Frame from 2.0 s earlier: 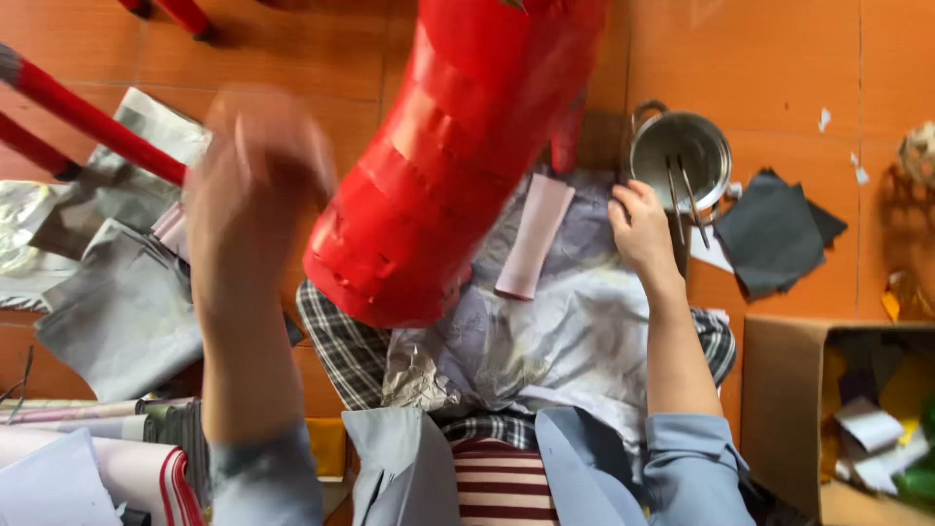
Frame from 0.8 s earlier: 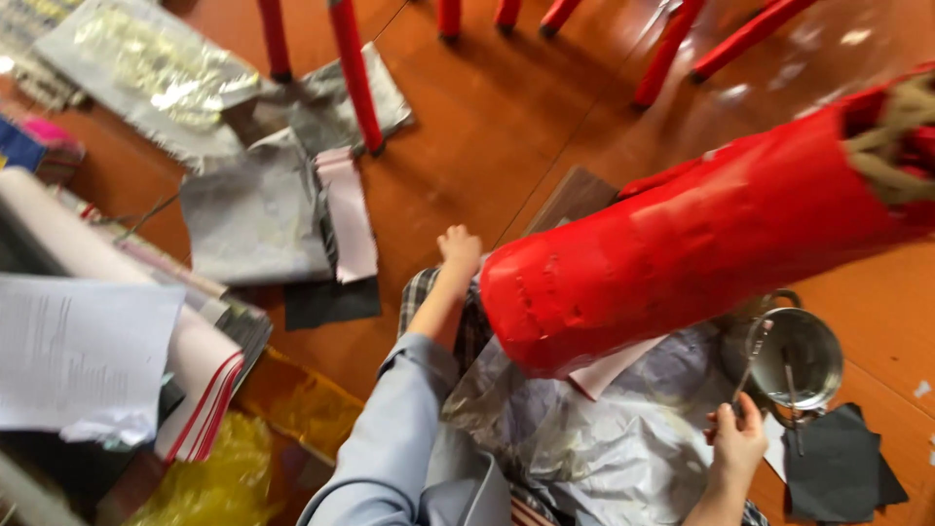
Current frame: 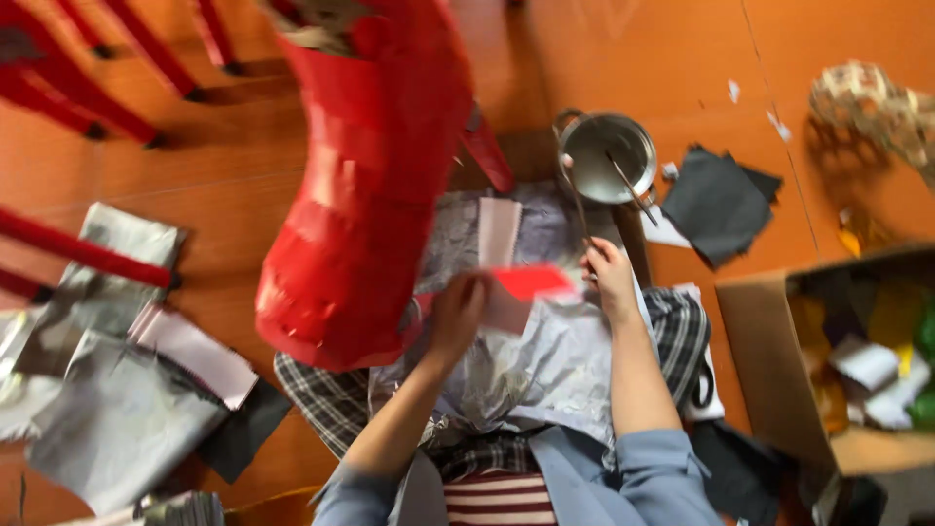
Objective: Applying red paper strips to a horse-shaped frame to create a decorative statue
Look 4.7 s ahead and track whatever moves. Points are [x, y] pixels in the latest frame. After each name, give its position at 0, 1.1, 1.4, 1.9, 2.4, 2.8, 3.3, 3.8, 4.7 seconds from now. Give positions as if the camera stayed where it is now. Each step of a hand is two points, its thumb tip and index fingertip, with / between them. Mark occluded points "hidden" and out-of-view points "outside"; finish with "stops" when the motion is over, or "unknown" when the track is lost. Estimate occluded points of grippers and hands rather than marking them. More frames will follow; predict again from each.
thin glue stick: [577, 207] [488, 277] [486, 326] [517, 297] [486, 249] [488, 246] [615, 177] stops
red paper strip with white back: [523, 286] [488, 284] [487, 283] [484, 275] [487, 278] [487, 276] [486, 273] [474, 257] [303, 41]
left hand: [482, 283]/[487, 279] [472, 278]/[470, 285] [471, 289]/[473, 289] [468, 280]/[469, 281] [470, 288]/[474, 286] [470, 285]/[476, 283] [472, 285]/[476, 282] [458, 264]/[487, 273] [189, 21]/[220, 25]
right hand: [589, 249]/[587, 238] [535, 314]/[516, 300] [526, 371]/[515, 354] [559, 353]/[552, 327] [527, 301]/[507, 275] [529, 294]/[510, 274] [556, 278]/[551, 253] [492, 260]/[482, 270] [418, 12]/[420, 17]

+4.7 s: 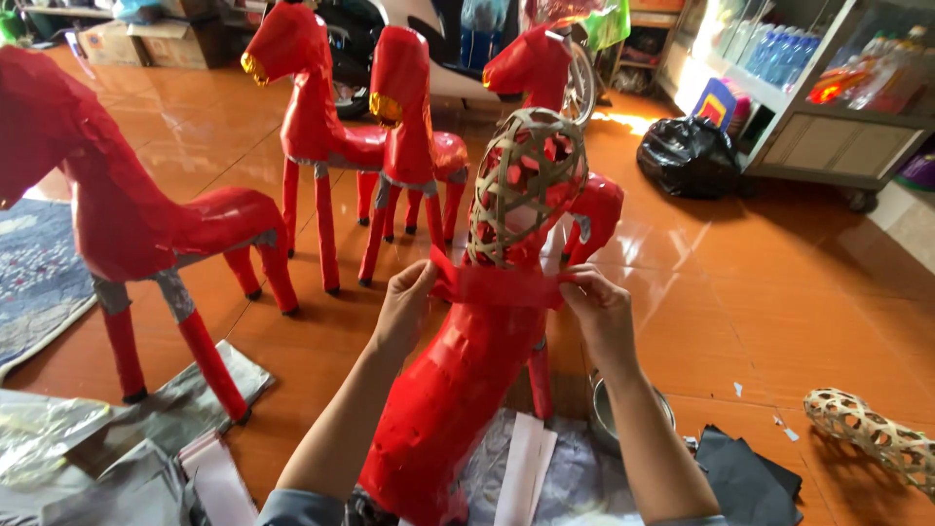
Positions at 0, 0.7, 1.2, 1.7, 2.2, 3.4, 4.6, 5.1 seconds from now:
red paper strip with white back: [497, 285] [500, 267] stops
left hand: [436, 264]/[448, 269] [465, 220]/[472, 226] [453, 202]/[463, 225] [476, 205]/[485, 214] [433, 230]/[453, 218] [449, 223]/[477, 221] [432, 221]/[452, 221] [457, 220]/[483, 219]
right hand: [558, 287]/[559, 289] [553, 263]/[546, 272] [542, 260]/[540, 273] [534, 255]/[522, 234] [546, 250]/[545, 226] [518, 298]/[535, 255] [552, 281]/[545, 260] [522, 284]/[530, 249]

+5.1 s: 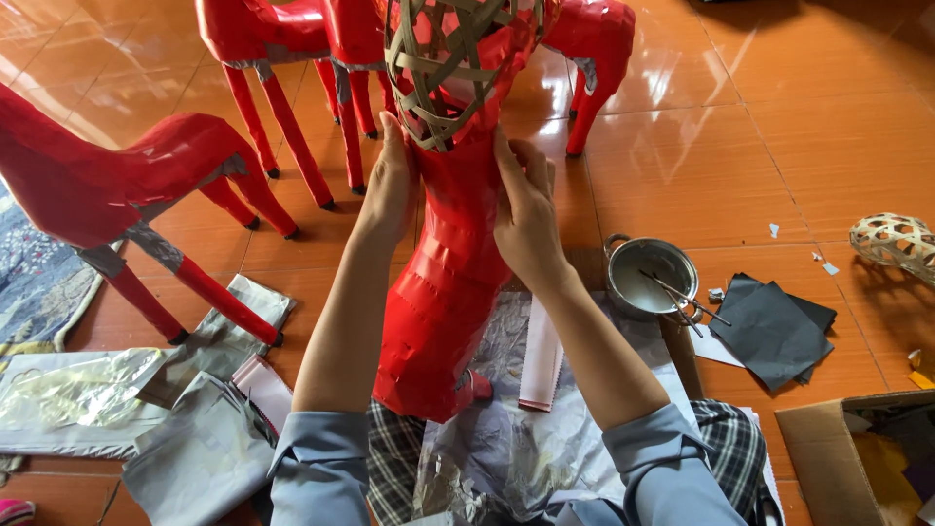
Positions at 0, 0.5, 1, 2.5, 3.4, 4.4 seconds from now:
red paper strip with white back: [457, 158] [443, 141] stops
short white-backed paper piece: hidden hidden hidden [583, 400] [748, 347] [748, 347]
left hand: [388, 110]/[434, 97] [360, 127]/[393, 108] [560, 393]/[565, 392] [585, 417]/[584, 391] [514, 419]/[523, 413] [304, 447]/[307, 445]
right hand: [499, 176]/[497, 129] [546, 222]/[525, 158] [611, 399]/[601, 383] [607, 413]/[613, 381] [750, 462]/[754, 476] [736, 355]/[734, 338]

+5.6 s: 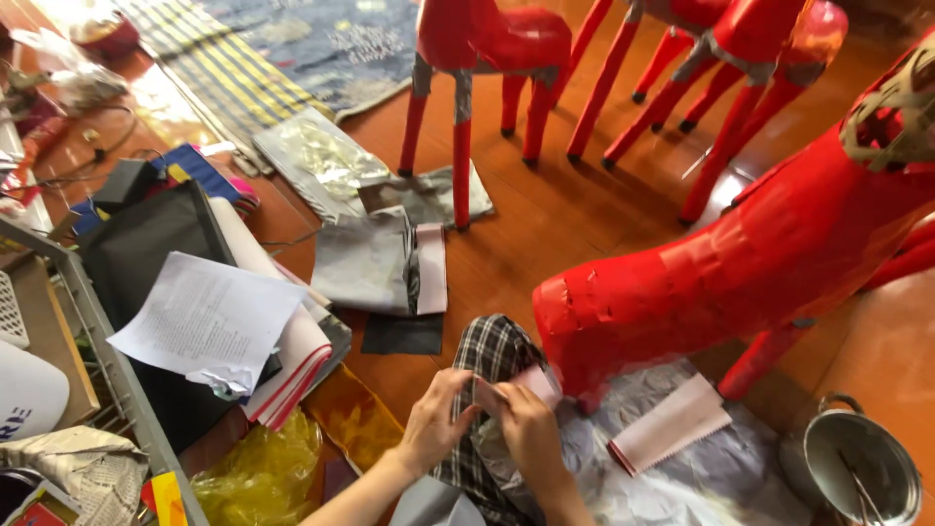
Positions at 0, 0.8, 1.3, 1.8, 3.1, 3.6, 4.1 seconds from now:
long red zigzag-edged paper strip: [519, 389] [471, 381] [465, 388] [472, 398] [429, 384] [512, 430] [561, 486]
long red and white paper strip: hidden hidden hidden hidden hidden [404, 291] [420, 333]
left hand: [477, 406]/[470, 374] [510, 288]/[529, 314] [463, 366]/[476, 379] [462, 372]/[461, 370] [391, 361]/[388, 379] [375, 300]/[395, 286] [455, 311]/[499, 289]
right hand: [484, 400]/[490, 393] [514, 418]/[517, 417] [461, 459]/[466, 441] [468, 454]/[471, 444] [455, 474]/[454, 468] outside unknown

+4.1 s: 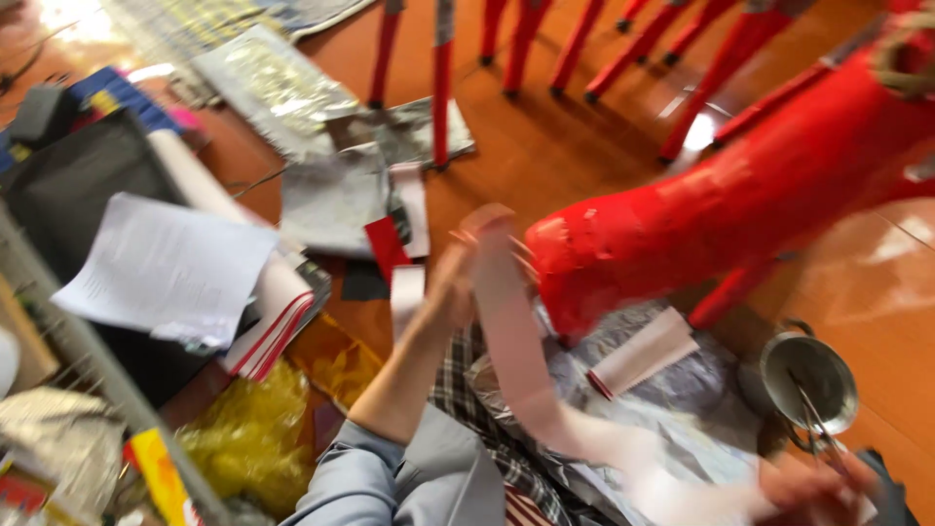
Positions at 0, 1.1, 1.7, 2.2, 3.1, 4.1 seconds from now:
long red zigzag-edged paper strip: [548, 409] [659, 405] [729, 434] [750, 403] [641, 388] [658, 437]
left hand: [458, 238]/[502, 216] [683, 369]/[693, 366] [662, 467]/[680, 468] [654, 421]/[655, 457] [640, 387]/[646, 400] [692, 411]/[698, 425]

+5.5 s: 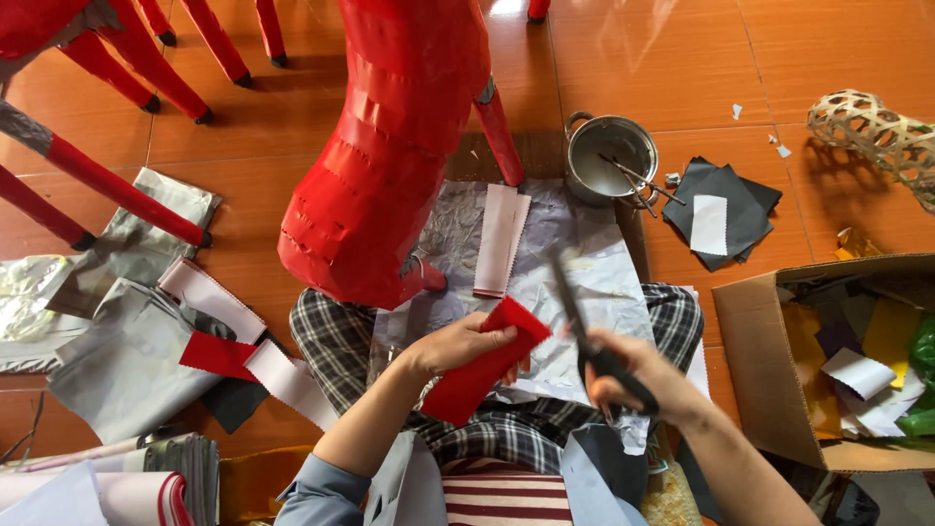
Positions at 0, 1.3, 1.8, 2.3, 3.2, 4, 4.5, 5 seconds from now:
long red zigzag-edged paper strip: [485, 361] [468, 308] [478, 322] [484, 333] [501, 296] [514, 295] [511, 305] [557, 283]
black pinking shears: [587, 343] [567, 380] [565, 368] [553, 371] [693, 439] [697, 449] stops
left hand: [523, 331]/[525, 361] [469, 315]/[487, 314] [483, 342]/[485, 350] [488, 350]/[489, 358] [488, 276]/[516, 291] [518, 269]/[510, 293] [498, 266]/[486, 281] [487, 275]/[480, 280]
right hand: [585, 390]/[560, 338] [593, 438]/[535, 371] [607, 410]/[539, 383] [575, 410]/[531, 381] [681, 458]/[697, 448] [523, 290]/[529, 278] [523, 297]/[527, 281] [561, 278]/[572, 267]

